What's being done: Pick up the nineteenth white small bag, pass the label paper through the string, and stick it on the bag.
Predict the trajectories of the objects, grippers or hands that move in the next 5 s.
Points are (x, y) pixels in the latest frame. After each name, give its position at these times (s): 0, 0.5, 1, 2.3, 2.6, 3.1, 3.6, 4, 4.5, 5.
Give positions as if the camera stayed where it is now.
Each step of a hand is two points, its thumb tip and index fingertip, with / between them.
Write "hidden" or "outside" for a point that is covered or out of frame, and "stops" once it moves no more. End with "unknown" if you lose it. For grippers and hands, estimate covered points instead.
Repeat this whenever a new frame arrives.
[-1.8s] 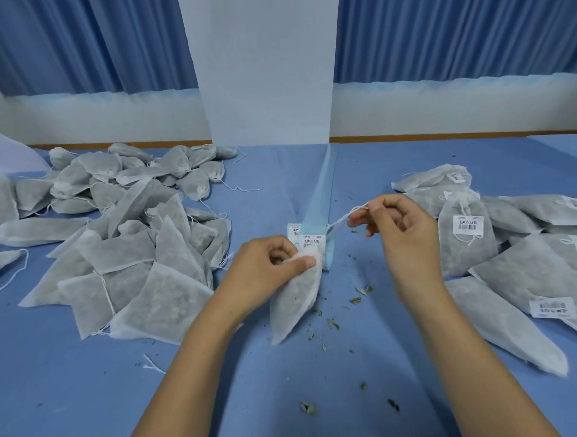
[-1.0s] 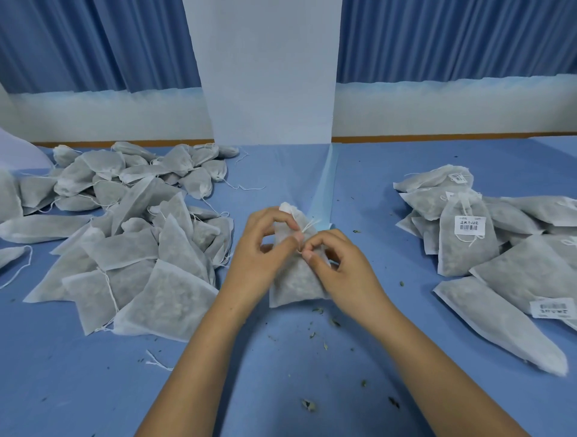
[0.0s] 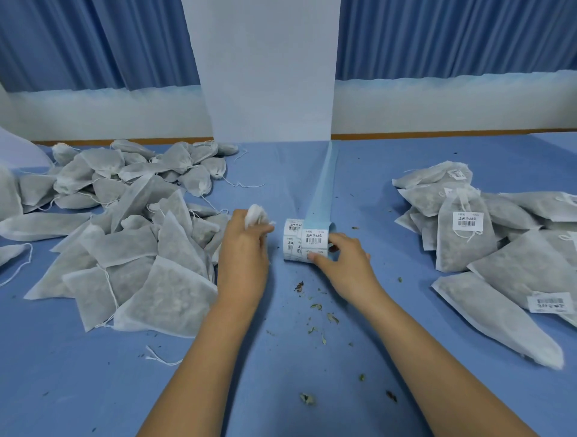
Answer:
small white drawstring bag: (255, 225) (253, 224) (285, 230) (250, 247) (269, 255) (271, 258) (295, 281) (297, 266) (302, 270) (295, 256)
roll of barcode labels on blue backing: (307, 241) (312, 253) (314, 254) (317, 255) (325, 248) (331, 245) stops
white barcode label: (314, 238) (309, 233) (305, 239) (254, 208) (280, 218) (280, 220) (316, 249) (337, 219) (297, 245) (302, 246)
left hand: (258, 229)/(265, 220) (255, 235)/(271, 225) (307, 249)/(306, 228) (240, 210)/(248, 208) (265, 215)/(271, 217) (266, 216)/(270, 216) (306, 240)/(311, 243) (288, 243)/(310, 226) (318, 266)/(316, 214) (300, 242)/(283, 186)
right hand: (310, 250)/(309, 239) (307, 246)/(312, 251) (312, 247)/(312, 253) (318, 245)/(324, 253) (332, 224)/(348, 244) (337, 239)/(344, 229) (318, 235)/(318, 236) (348, 214)/(348, 217) (308, 247)/(307, 244) (318, 237)/(321, 224)

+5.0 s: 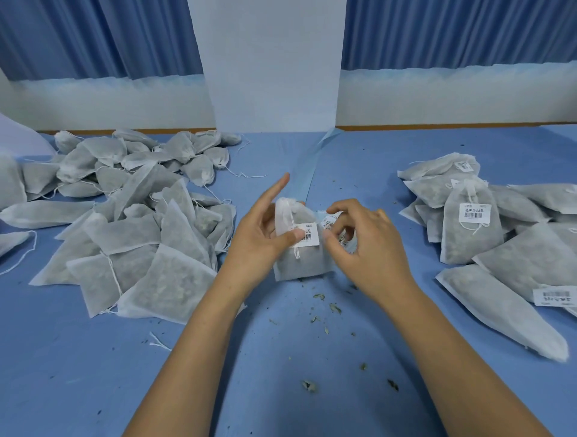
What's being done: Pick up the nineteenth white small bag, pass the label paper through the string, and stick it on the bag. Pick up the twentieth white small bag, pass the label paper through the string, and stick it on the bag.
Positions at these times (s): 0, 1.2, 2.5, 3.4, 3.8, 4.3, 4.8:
small white drawstring bag: (299, 245) (551, 182) (509, 178) stops
small white drawstring bag: (170, 287) (170, 287) (220, 279) (254, 270) (284, 286) (280, 286) (283, 293)
left hand: (304, 232)/(287, 174) (479, 205)/(461, 199) (266, 210)/(282, 225) (311, 245)/(311, 251) (316, 245)/(325, 248) (295, 224)/(307, 206) (324, 253)/(327, 250)
right hand: (322, 227)/(325, 213) (532, 206)/(514, 210) (277, 252)/(264, 256) (333, 224)/(325, 241) (355, 210)/(346, 223) (307, 242)/(303, 252) (331, 226)/(331, 232)

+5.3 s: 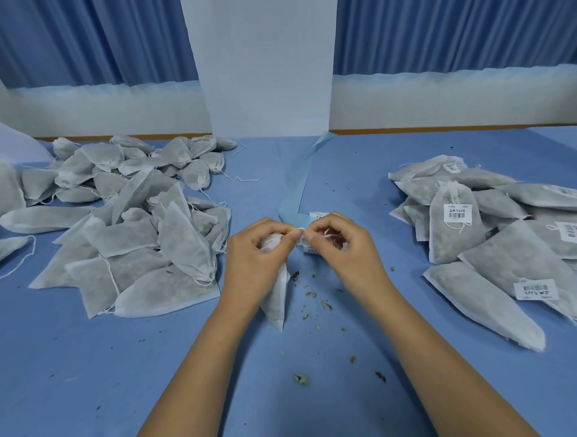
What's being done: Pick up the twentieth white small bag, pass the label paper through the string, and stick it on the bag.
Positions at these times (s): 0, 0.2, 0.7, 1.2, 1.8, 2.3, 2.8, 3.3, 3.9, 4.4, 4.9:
small white drawstring bag: (275, 287) (278, 288) (278, 290) (271, 293) (286, 259) (290, 234) (248, 221) (292, 229) (249, 228) (289, 278) (295, 256)
white barcode label: hidden hidden hidden (318, 231) hidden hidden (315, 237) (311, 243) (259, 221) (301, 256) (323, 223)
left hand: (300, 231)/(303, 237) (305, 232)/(306, 242) (301, 228)/(306, 241) (295, 232)/(306, 237) (267, 226)/(264, 233) (263, 210)/(255, 205) (249, 218)/(254, 200) (315, 247)/(307, 232) (249, 216)/(258, 213) (302, 240)/(304, 245) (298, 247)/(302, 227)
right hand: (303, 233)/(305, 241) (309, 232)/(310, 237) (304, 234)/(304, 234) (357, 206)/(349, 211) (289, 248)/(291, 253) (300, 240)/(297, 244) (330, 242)/(338, 239) (314, 240)/(314, 241) (314, 245)/(317, 246) (302, 237)/(303, 237) (329, 221)/(334, 221)

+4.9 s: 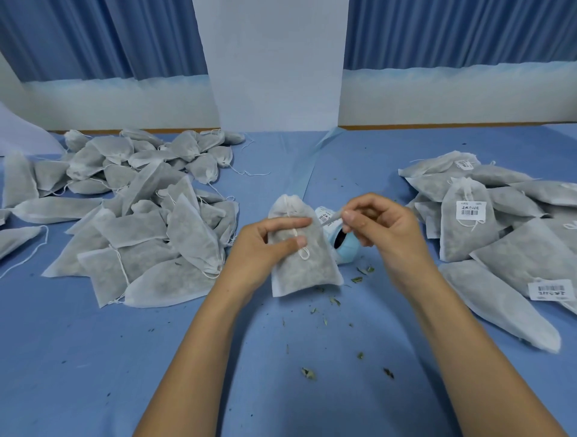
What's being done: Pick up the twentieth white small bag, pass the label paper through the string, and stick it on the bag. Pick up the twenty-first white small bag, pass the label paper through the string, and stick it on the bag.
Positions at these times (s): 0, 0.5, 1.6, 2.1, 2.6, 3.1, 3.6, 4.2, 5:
small white drawstring bag: (302, 250) (309, 252) (308, 240) (393, 235) (556, 183) stops
small white drawstring bag: (194, 234) (194, 234) (194, 234) (194, 234) (194, 234) (194, 234) (223, 226) (265, 222) (274, 276)
white barcode label: (333, 217) (304, 238) (307, 234) (399, 222) (576, 176) stops
left hand: (307, 241)/(311, 221) (318, 258)/(316, 206) (305, 222)/(288, 181) (410, 217)/(390, 201) (503, 193)/(498, 201) (376, 210)/(391, 211) (234, 234)/(217, 206) (277, 197)/(273, 207) (305, 220)/(311, 230)
right hand: (340, 215)/(345, 215) (315, 241)/(323, 240) (305, 242)/(309, 233) (427, 225)/(416, 229) (502, 206)/(500, 201) (363, 219)/(360, 210) (246, 269)/(244, 249) (297, 243)/(287, 238) (359, 200)/(355, 204)

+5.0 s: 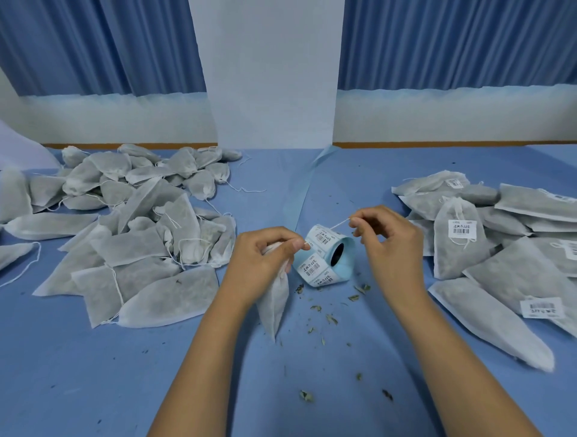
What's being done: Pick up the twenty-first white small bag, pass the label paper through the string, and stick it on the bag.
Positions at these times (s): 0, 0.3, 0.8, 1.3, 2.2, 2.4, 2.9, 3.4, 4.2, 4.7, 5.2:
small white drawstring bag: (272, 296) (272, 296) (269, 309) (268, 309) (267, 310) (267, 310) (266, 310) (275, 302) (276, 304) (276, 305) (275, 310)
left hand: (303, 239)/(309, 249) (298, 231)/(302, 219) (322, 259)/(321, 258) (318, 259)/(317, 257) (311, 246)/(314, 244) (308, 243)/(310, 246) (307, 248)/(311, 252) (304, 241)/(307, 241) (311, 239)/(316, 238) (309, 238)/(314, 239) (309, 251)/(320, 250)
right hand: (355, 219)/(351, 223) (312, 249)/(309, 254) (332, 233)/(330, 238) (320, 243)/(323, 247) (313, 257)/(311, 262) (305, 250)/(314, 258) (315, 247)/(315, 247) (313, 250)/(312, 255) (314, 242)/(311, 254) (312, 245)/(312, 249) (322, 238)/(323, 241)

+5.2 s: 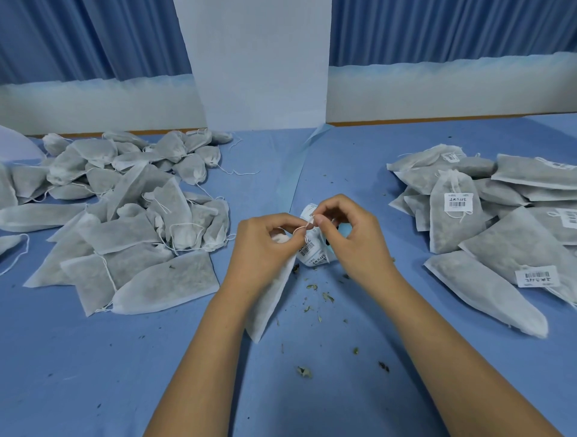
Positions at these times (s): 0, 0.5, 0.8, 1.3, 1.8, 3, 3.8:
small white drawstring bag: (270, 290) (271, 286) (271, 286) (271, 294) (266, 296) (293, 230) (271, 210)
left hand: (303, 230)/(314, 228) (304, 220)/(308, 218) (300, 217)/(304, 218) (303, 218)/(313, 226) (302, 223)/(311, 231) (279, 199)/(264, 190) (265, 223)/(281, 218)
right hand: (315, 216)/(316, 218) (308, 221)/(307, 225) (309, 215)/(307, 224) (307, 218)/(309, 216) (345, 204)/(338, 209) (308, 226)/(305, 230) (315, 240)/(314, 239)

